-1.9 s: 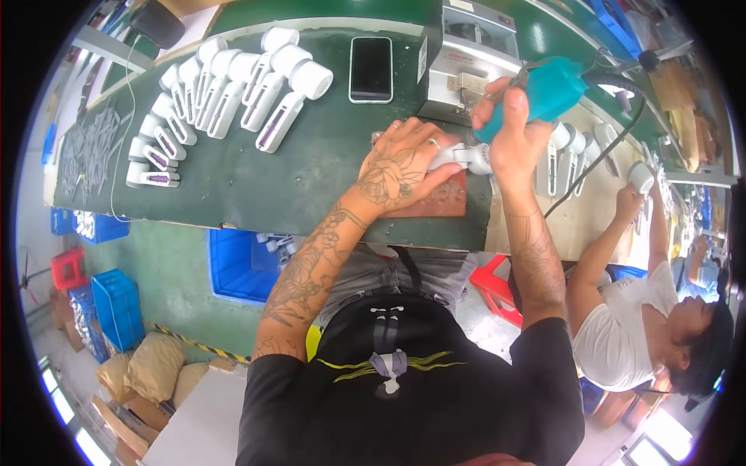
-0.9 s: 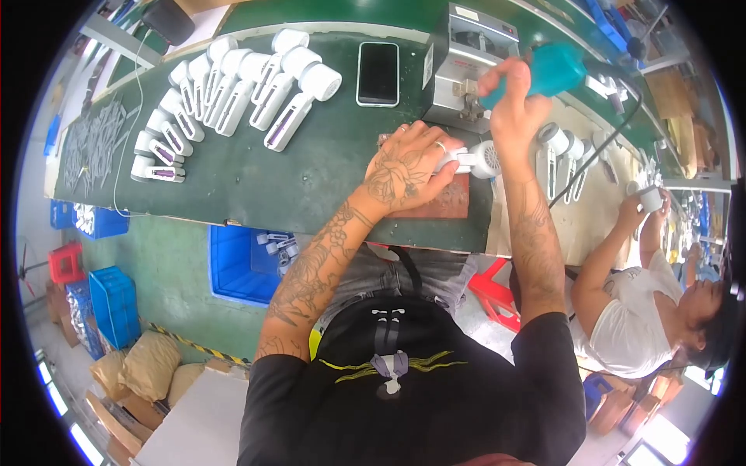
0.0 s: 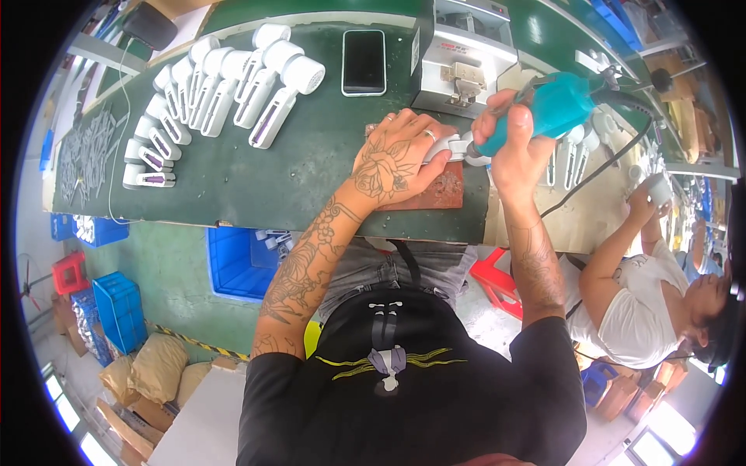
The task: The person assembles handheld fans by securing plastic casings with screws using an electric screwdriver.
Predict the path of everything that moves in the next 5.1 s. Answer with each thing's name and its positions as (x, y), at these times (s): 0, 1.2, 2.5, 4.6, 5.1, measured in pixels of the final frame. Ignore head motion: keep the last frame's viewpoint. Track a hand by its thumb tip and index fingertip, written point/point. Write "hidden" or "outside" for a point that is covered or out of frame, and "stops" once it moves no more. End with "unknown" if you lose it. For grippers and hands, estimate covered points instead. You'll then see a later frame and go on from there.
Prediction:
teal electric screwdriver: (536, 116) (552, 231) (539, 231) (535, 228) (531, 227)
white handheld fan: (455, 149) (136, 202) (127, 202) stops
white handheld fan: (148, 178) (148, 178) (137, 186) (154, 204) (154, 204)
left hand: (446, 155)/(447, 134) (154, 201)/(139, 207) (157, 186)/(151, 201) (129, 169)/(124, 182) (123, 154)/(126, 175)
right hand: (519, 101)/(493, 99) (572, 245)/(527, 204) (547, 246)/(504, 208) (540, 241)/(499, 205) (538, 239)/(501, 204)

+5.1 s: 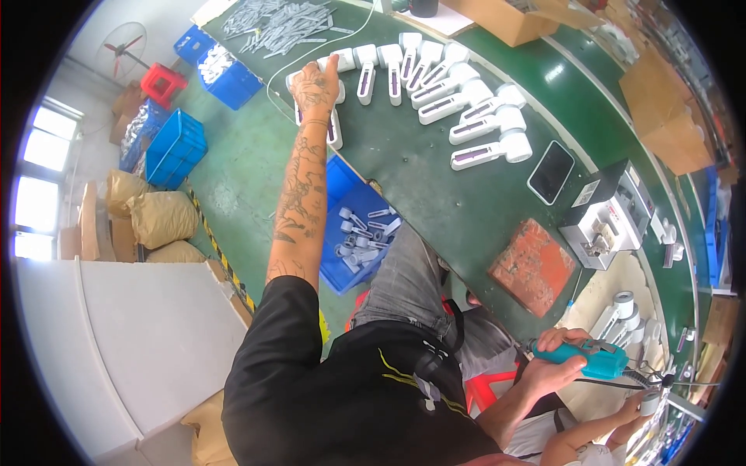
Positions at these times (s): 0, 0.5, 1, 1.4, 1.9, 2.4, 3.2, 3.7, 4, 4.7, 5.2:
teal electric screwdriver: (582, 356) (582, 357) (577, 361) (580, 371) (578, 395) (584, 393) (646, 251) (638, 275) (633, 280) (629, 271) (646, 251)
white handheld fan: (613, 317) (613, 317) (613, 317) (613, 317) (620, 317) (612, 311) (571, 282) stops
left hand: (337, 56)/(318, 71) (351, 76)/(329, 87) (469, 173)/(453, 156) (470, 178)/(455, 161) (609, 332)/(607, 304) (596, 318)/(601, 302) (556, 286)/(573, 267) (557, 287)/(571, 267) (557, 288)/(570, 266) (557, 288)/(571, 266) (559, 276)/(570, 266)
right hand: (585, 364)/(570, 332) (583, 363)/(570, 330) (579, 370)/(565, 333) (583, 379)/(571, 344) (571, 400)/(568, 362) (581, 396)/(580, 366) (648, 234)/(634, 228) (637, 257)/(624, 247) (635, 263)/(622, 253) (634, 259)/(613, 253) (648, 235)/(634, 228)

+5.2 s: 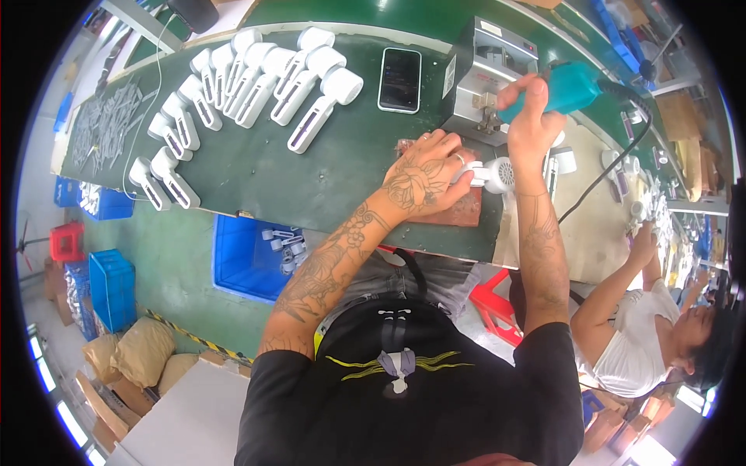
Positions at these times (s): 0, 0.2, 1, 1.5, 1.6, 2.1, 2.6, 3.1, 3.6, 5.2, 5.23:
teal electric screwdriver: (550, 93) (550, 108) (551, 152) (554, 154) (551, 150) (561, 232) (519, 150) stops
thin metal hand tool: (499, 178) (499, 178) (499, 178) (499, 178) (499, 178) (499, 178) (499, 178) (499, 178) (414, 249) (487, 206) (489, 204)
white handheld fan: (481, 175) (480, 175) (480, 173) (484, 175) (480, 174) (410, 176) (354, 209) (372, 208) (373, 217) (281, 209) (279, 210)
left hand: (466, 175)/(473, 157) (464, 176)/(466, 159) (466, 178)/(466, 161) (468, 178)/(470, 159) (465, 176)/(466, 156) (389, 181)/(397, 171) (345, 212)/(359, 200) (357, 225)/(362, 201) (376, 241)/(378, 208) (267, 220)/(283, 194) (266, 221)/(281, 194)
right hand: (535, 77)/(517, 78) (538, 91)/(513, 96) (538, 142)/(513, 139) (534, 142)/(513, 145) (533, 138)/(506, 144) (571, 230)/(547, 188) (493, 206)/(499, 192) (495, 206)/(506, 193) (414, 271)/(412, 251) (493, 219)/(493, 201) (494, 216)/(494, 199)

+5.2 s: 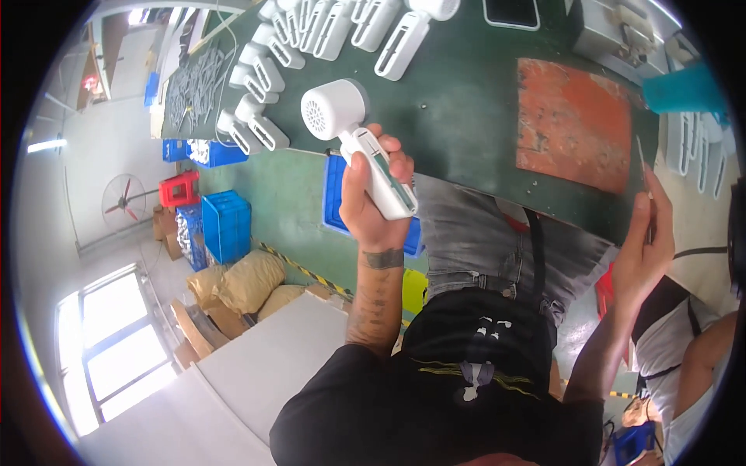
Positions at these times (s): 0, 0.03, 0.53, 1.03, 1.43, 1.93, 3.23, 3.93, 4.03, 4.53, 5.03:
bunch of three white handheld fans: (262, 66) (262, 66) (262, 66) (262, 66) (262, 66) (262, 66) (263, 89) hidden hidden hidden hidden
bunch of three white handheld fans: (393, 26) (393, 26) (393, 26) (393, 26) (393, 26) (393, 26) (393, 26) (393, 26) (393, 26) (422, 38) (335, 197)
white handheld fan: (358, 146) (357, 147) (359, 219) (365, 205) (374, 203) hidden hidden hidden hidden hidden hidden
left hand: (348, 159)/(372, 127) (347, 160)/(370, 128) (359, 214)/(360, 207) (369, 213)/(367, 211) (387, 224)/(369, 216) (272, 140)/(248, 150) (291, 102)/(274, 99) (324, 132)/(309, 128) (376, 70)/(340, 48) (426, 79)/(399, 53) (353, 213)/(335, 212)
right hand: (643, 195)/(644, 169) (644, 192)/(645, 166) (642, 170)/(651, 145) (639, 174)/(646, 146) (637, 169)/(647, 145) (634, 169)/(644, 145) (636, 174)/(643, 149) (637, 178)/(643, 152) (640, 180)/(646, 155) (631, 180)/(637, 157) (638, 175)/(644, 149)

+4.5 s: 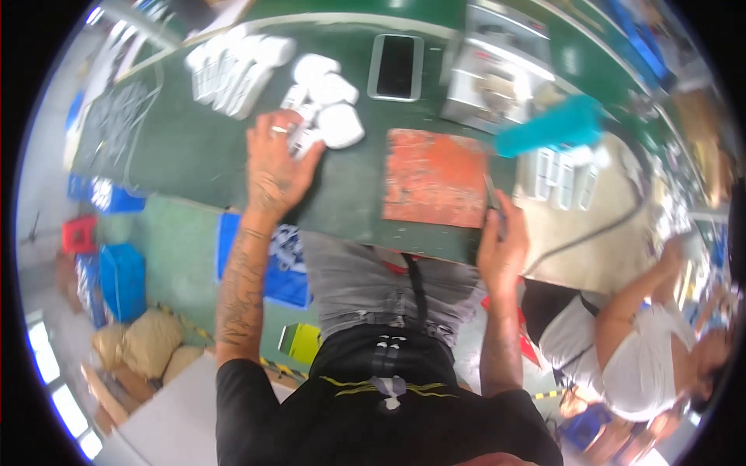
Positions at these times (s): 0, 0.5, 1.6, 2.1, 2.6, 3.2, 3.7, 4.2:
teal electric screwdriver: (550, 128) (550, 128) (550, 128) (550, 128) (550, 128) (550, 128) (621, 230) (619, 250)
thin metal hand tool: (494, 200) (495, 213) (500, 213) (497, 207) (492, 205) (478, 232) stops
bunch of three white handheld fans: (318, 107) (232, 250) hidden hidden hidden hidden hidden hidden
bunch of five white handheld fans: (237, 70) (237, 70) (242, 72) (220, 205) (265, 240) hidden hidden hidden
left hand: (316, 144)/(297, 120) (249, 266)/(232, 265) (265, 102)/(239, 76) (263, 242)/(231, 215) (276, 254)/(273, 251) (351, 215)/(336, 185) (532, 182)/(518, 155) (530, 177)/(520, 155)
right hand: (494, 213)/(500, 194) (501, 207)/(507, 186) (500, 210)/(506, 188) (503, 207)/(509, 187) (493, 209)/(503, 185) (518, 143)/(561, 123) (597, 229)/(613, 204) (598, 252)/(608, 220)

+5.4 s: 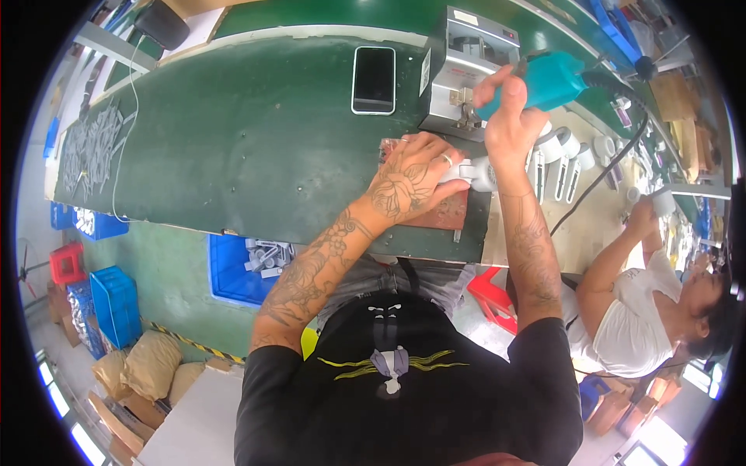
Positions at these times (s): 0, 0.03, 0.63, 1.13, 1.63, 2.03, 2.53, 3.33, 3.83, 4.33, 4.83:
teal electric screwdriver: (534, 86) (535, 87) (541, 124) (534, 126) (537, 90) (553, 143) (541, 150) (585, 270) (581, 289) (579, 264) (565, 108)
white handheld fan: (466, 174) (467, 175) (466, 174) (463, 173) (469, 175) (467, 171) (461, 171) (247, 113) stops
white handheld fan: (531, 141) (531, 141) (531, 141) (531, 141) (531, 141) (531, 141) (531, 141) (531, 141) (523, 126) (494, 174) (472, 179)
left hand: (465, 189)/(461, 161) (465, 189)/(460, 160) (461, 187)/(458, 158) (464, 187)/(453, 158) (453, 176)/(462, 157) (457, 176)/(456, 156) (457, 179)/(458, 155) (399, 145)/(393, 127) (519, 148)/(514, 128) (477, 189)/(484, 169) (456, 183)/(460, 162)
right hand: (516, 73)/(494, 72) (514, 74)/(494, 74) (521, 113)/(501, 106) (519, 116)/(492, 120) (520, 75)/(496, 75) (545, 135)/(514, 120) (523, 142)/(499, 139) (588, 291)/(556, 239) (574, 307)/(552, 257) (575, 281)/(544, 232) (556, 88)/(524, 75)

